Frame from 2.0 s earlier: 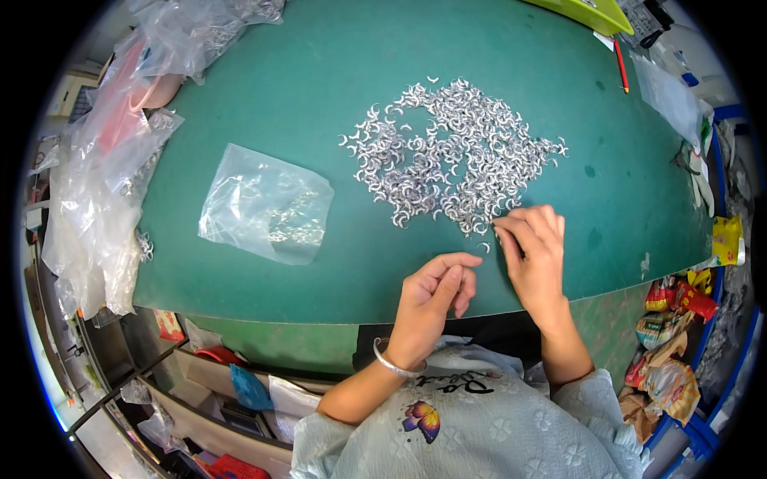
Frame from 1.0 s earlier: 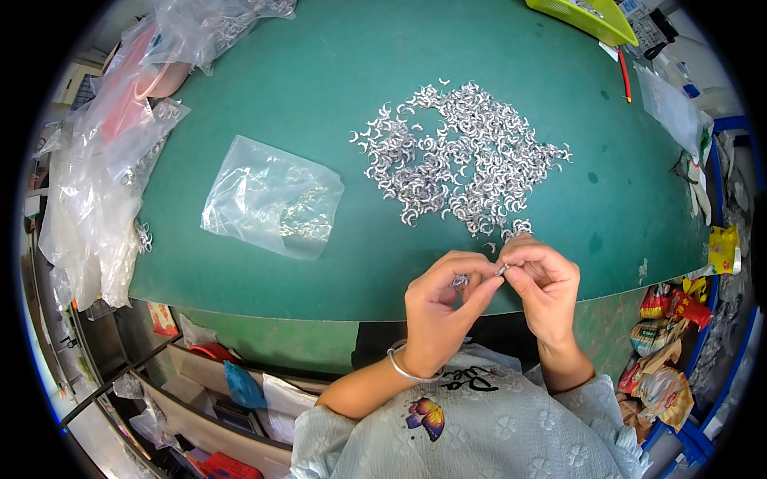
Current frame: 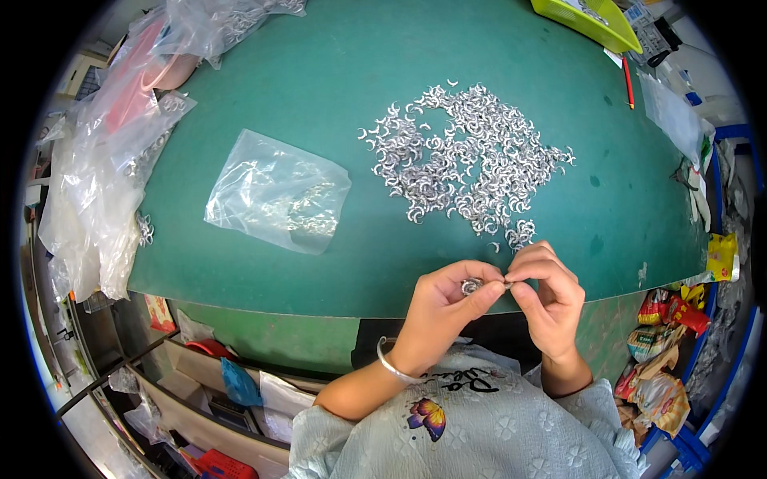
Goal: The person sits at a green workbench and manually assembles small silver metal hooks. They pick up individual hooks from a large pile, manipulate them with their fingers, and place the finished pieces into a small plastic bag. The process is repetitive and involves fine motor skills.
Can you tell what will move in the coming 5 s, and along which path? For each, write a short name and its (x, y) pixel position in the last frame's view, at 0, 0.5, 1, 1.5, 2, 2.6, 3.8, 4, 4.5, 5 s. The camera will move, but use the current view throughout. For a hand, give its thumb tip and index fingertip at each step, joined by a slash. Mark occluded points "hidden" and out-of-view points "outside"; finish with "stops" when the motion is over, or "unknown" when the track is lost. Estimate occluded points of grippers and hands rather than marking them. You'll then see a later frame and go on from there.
bunch of small silver hooks: (471, 286) (463, 282) (455, 278) (453, 280) (451, 281) (456, 302) hidden hidden (450, 293) (452, 281)
small silver hook: hidden hidden hidden hidden (497, 253) (504, 289) (499, 291) (499, 287) hidden hidden
small silver hook: hidden hidden hidden hidden hidden hidden hidden hidden (493, 237) (489, 274)
left hand: (495, 288)/(501, 281) (472, 272)/(479, 276) (470, 272)/(483, 264) (478, 282)/(494, 278) (480, 278)/(482, 256) (491, 300)/(496, 284) (483, 280)/(492, 298) (479, 278)/(489, 297) (470, 287)/(477, 287) (484, 287)/(485, 264)
right hand: (509, 283)/(513, 278) (480, 225)/(485, 206) (490, 230)/(496, 220) (493, 228)/(496, 222) (502, 253)/(501, 243) (501, 291)/(508, 278) (504, 289)/(504, 285) (504, 287)/(503, 284) (496, 244)/(502, 231) (493, 279)/(491, 271)

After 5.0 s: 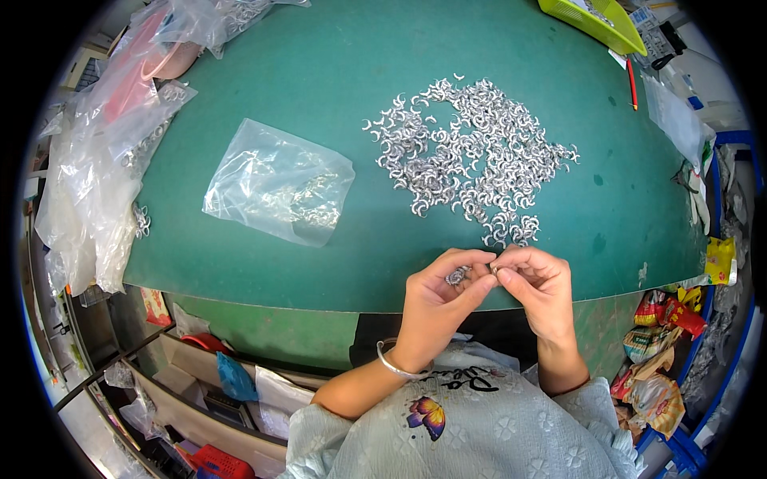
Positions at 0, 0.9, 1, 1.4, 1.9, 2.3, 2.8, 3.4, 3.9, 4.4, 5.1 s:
bunch of small silver hooks: (457, 275) (457, 286) (456, 289) (456, 295) (461, 300) (463, 300) (463, 301) (469, 293) (454, 281) (453, 271) (463, 285)
small silver hook: (494, 269) (502, 287) (503, 289) (506, 292) (511, 298) (513, 300) (512, 301) (503, 295) hidden hidden hidden
small silver hook: hidden hidden hidden hidden hidden hidden hidden hidden hidden (511, 226) (511, 279)
left hand: (489, 282)/(491, 259) (497, 294)/(496, 276) (496, 298)/(496, 277) (498, 299)/(497, 286) (500, 305)/(503, 291) (499, 307)/(504, 292) (499, 309)/(505, 293) (491, 301)/(489, 295) (473, 280)/(483, 262) (476, 263)/(486, 248) (502, 286)/(502, 273)
right hand: (498, 274)/(497, 266) (505, 293)/(506, 280) (504, 295)/(507, 281) (508, 296)/(512, 283) (509, 304)/(515, 287) (508, 307)/(519, 292) (506, 309)/(518, 295) (503, 296)/(508, 286) (499, 208)/(503, 195) (515, 231)/(513, 220) (509, 283)/(514, 272)

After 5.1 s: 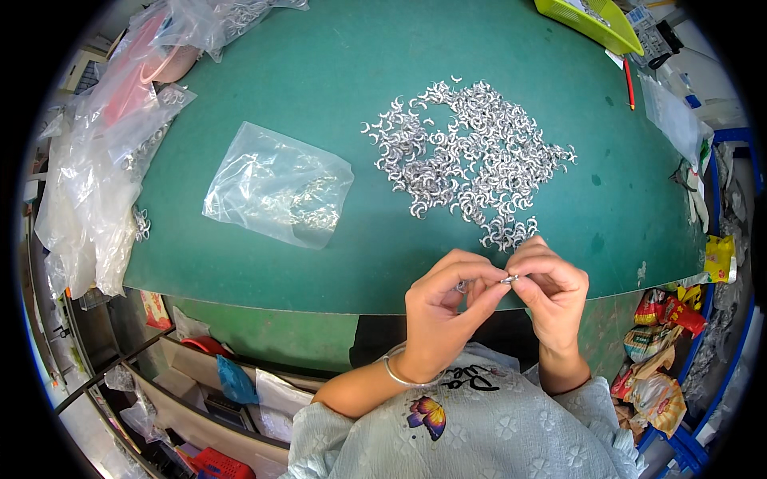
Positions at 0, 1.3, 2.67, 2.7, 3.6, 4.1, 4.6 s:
bunch of small silver hooks: (461, 286) hidden (468, 283) (468, 283) (473, 291) stops
left hand: (500, 286)/(500, 274) (480, 265)/(498, 260) (499, 288)/(505, 270) (499, 288)/(505, 270) (507, 300)/(509, 273) (510, 312)/(507, 268) (507, 308)/(504, 286)
right hand: (508, 284)/(512, 272) (521, 156)/(522, 144) (518, 286)/(512, 271) (517, 286)/(512, 271) (518, 287)/(519, 277) (523, 290)/(522, 281) (515, 295)/(518, 286)

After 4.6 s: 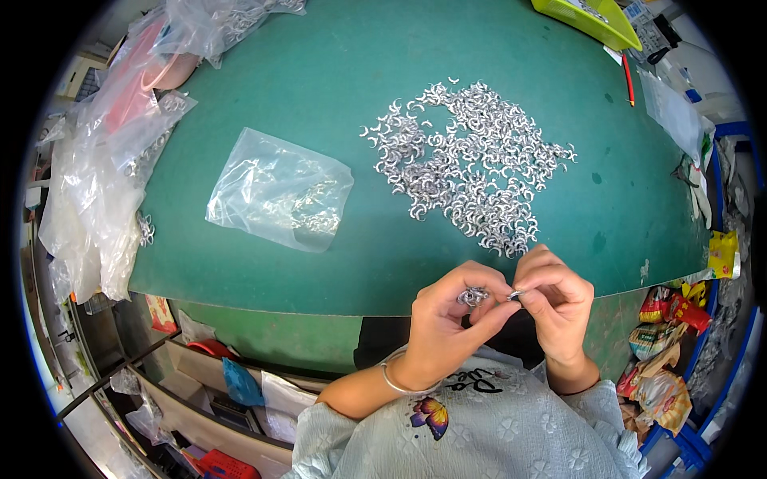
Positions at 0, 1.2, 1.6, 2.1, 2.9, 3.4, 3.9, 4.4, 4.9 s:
bunch of small silver hooks: (472, 296) (473, 299) (474, 295) (479, 298) (469, 286) (464, 278) (465, 289) (476, 287) (472, 282)
small silver hook: hidden hidden hidden hidden hidden (504, 273) (510, 283) (511, 287) (502, 295)
left hand: (507, 308)/(503, 286) (504, 307)/(510, 293) (504, 302)/(507, 289) (478, 279)/(484, 289) (480, 267)/(494, 258) (499, 283)/(499, 261) (499, 289)/(497, 277) (497, 286)/(505, 286) (491, 286)/(502, 290)
right hand: (514, 295)/(517, 287) (515, 300)/(519, 292) (515, 296)/(517, 283) (539, 241)/(540, 229) (524, 226)/(529, 215) (506, 277)/(513, 255) (511, 285)/(520, 267) (511, 292)/(513, 279) (524, 269)/(523, 260)

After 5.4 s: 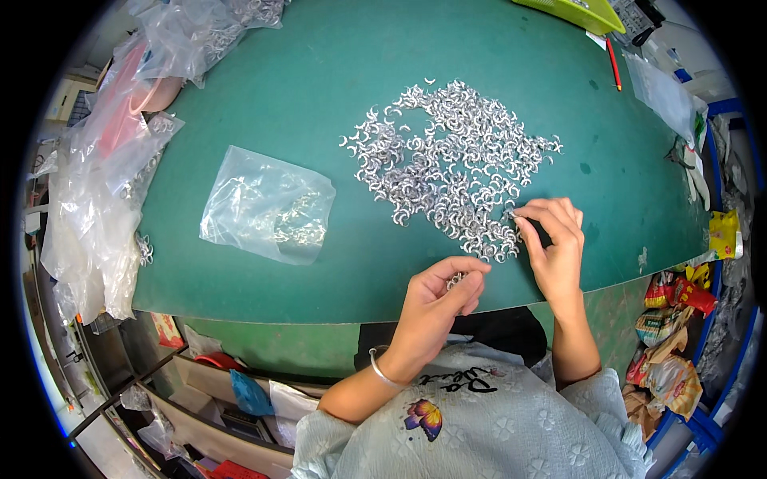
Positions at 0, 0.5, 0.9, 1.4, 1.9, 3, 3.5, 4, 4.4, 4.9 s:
bunch of small silver hooks: (455, 280) (455, 279) (456, 295) (460, 295) hidden (469, 285) (464, 288) (458, 275) (489, 274) (486, 272)
small silver hook: (512, 214) (501, 268) (499, 287) (502, 288) hidden hidden hidden hidden hidden hidden
left hand: (476, 273)/(487, 271) (488, 278)/(489, 257) (492, 296)/(492, 282) (493, 296)/(493, 287) (480, 282)/(480, 285) (495, 288)/(501, 274) (487, 288)/(489, 284) (457, 256)/(454, 269) (488, 254)/(492, 261) (490, 264)/(504, 257)
right hand: (523, 221)/(524, 213) (504, 267)/(502, 261) (501, 289)/(506, 278) (501, 291)/(505, 282) (537, 203)/(541, 188) (509, 286)/(516, 272) (501, 289)/(506, 282) (492, 178)/(512, 138) (485, 224)/(487, 216) (527, 229)/(523, 219)

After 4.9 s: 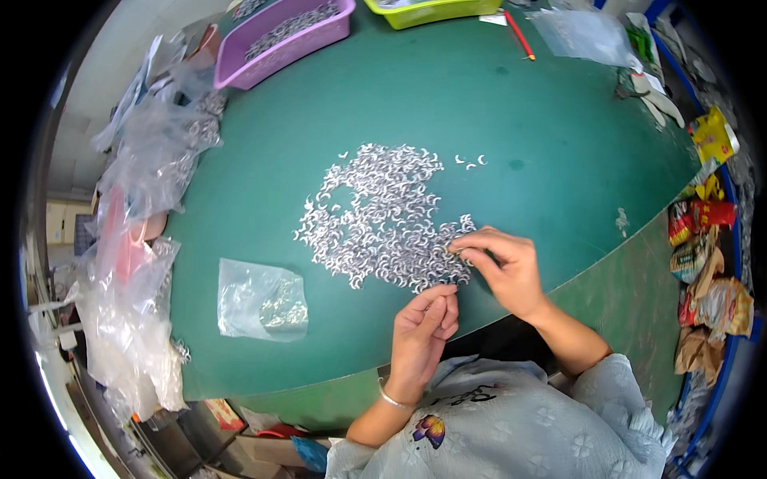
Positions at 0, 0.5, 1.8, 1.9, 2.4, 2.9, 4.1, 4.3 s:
small silver hook: (455, 250) (468, 287) (465, 300) (460, 303) hidden hidden hidden hidden
small silver hook: hidden hidden hidden hidden (473, 240) (466, 281) (468, 301) (469, 300)
left hand: (439, 298)/(455, 286) (464, 299)/(457, 280) (447, 298)/(464, 303) (447, 298)/(460, 301) (434, 292)/(454, 298) (456, 296)/(452, 279) (463, 309)/(459, 300) (457, 311)/(462, 302)
right hand: (468, 252)/(459, 246) (472, 289)/(465, 277) (480, 268)/(475, 262) (488, 233)/(483, 220) (482, 243)/(481, 235) (469, 278)/(469, 275) (470, 305)/(466, 293) (470, 306)/(463, 293)

